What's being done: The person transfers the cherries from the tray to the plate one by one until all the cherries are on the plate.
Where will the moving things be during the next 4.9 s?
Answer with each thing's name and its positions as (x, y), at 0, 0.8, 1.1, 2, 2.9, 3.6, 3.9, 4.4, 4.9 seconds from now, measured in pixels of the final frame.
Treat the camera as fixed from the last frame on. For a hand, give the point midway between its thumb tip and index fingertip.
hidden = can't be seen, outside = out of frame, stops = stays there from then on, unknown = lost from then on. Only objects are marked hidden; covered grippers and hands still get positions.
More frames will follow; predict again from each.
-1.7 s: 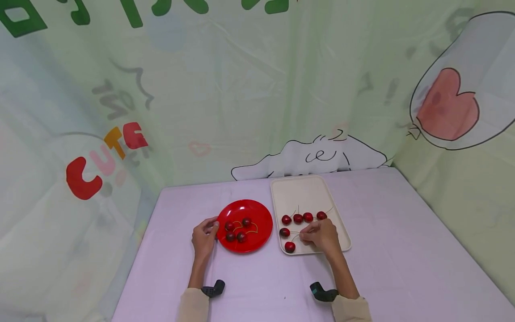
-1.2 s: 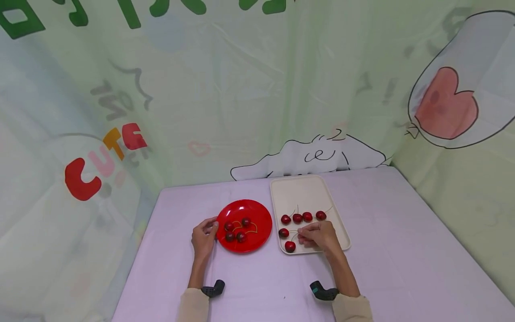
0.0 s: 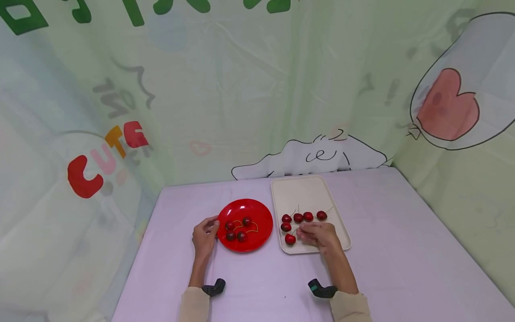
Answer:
pair of red cherries: (288, 233) (286, 226) (283, 226) (274, 224) (260, 227) stops
right hand: (310, 226) (310, 221) (308, 220) (299, 217) (288, 217) (284, 218) (284, 218) (283, 219) (282, 222)

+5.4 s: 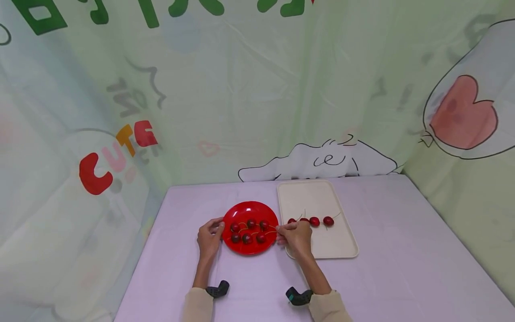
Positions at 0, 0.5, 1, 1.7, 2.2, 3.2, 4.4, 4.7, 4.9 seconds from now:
right hand: (290, 226) (300, 226) (317, 219) (350, 209) (356, 209) (354, 211) (356, 214) (353, 215) (352, 216)

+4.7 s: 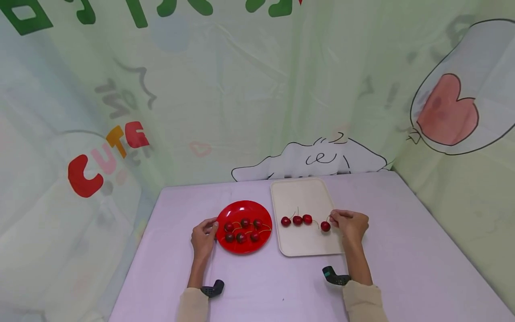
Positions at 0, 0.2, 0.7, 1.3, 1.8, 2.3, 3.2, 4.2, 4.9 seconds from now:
dark red cherry: (325, 226) (324, 225) (314, 218) (300, 215) (292, 215) (285, 212) (273, 214) (267, 211) (262, 212)
right hand: (345, 212) (343, 212) (338, 209) (327, 210) (319, 211) (312, 211) (300, 211) (293, 209) (287, 210)

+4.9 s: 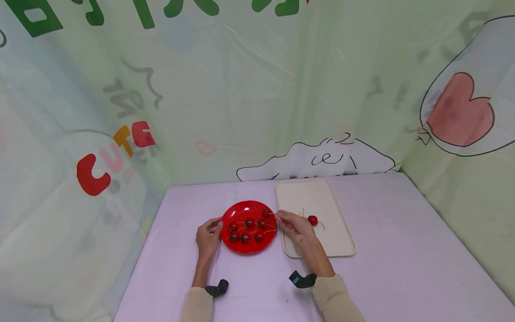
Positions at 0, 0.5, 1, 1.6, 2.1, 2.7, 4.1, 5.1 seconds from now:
right hand: (292, 210) (287, 210) (288, 212) (288, 218) (296, 219) (323, 215) (336, 224) (338, 223)

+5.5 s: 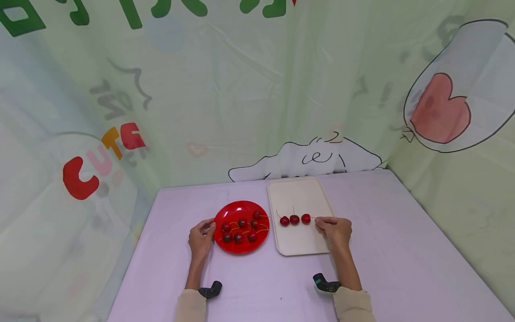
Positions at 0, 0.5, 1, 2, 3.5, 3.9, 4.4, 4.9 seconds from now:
bright red cherry: (306, 218) (308, 216) (304, 214) (296, 209) (286, 212) (281, 212) (276, 211) (269, 211)
right hand: (328, 220) (329, 216) (327, 215) (318, 209) (307, 213) (304, 213) (299, 212) (292, 212)

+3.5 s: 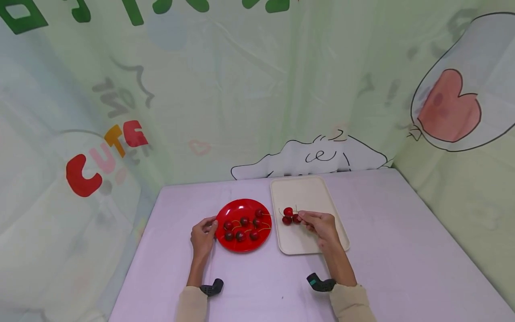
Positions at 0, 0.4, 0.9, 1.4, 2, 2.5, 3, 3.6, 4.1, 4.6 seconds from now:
bright red cherry: (288, 211) (284, 211) (279, 210) (272, 210) (266, 211) (264, 211) (260, 213) (257, 212) (256, 212) (253, 211)
right hand: (310, 212) (307, 213) (302, 211) (295, 211) (290, 211) (287, 212) (284, 212) (280, 210) (278, 209) (275, 209)

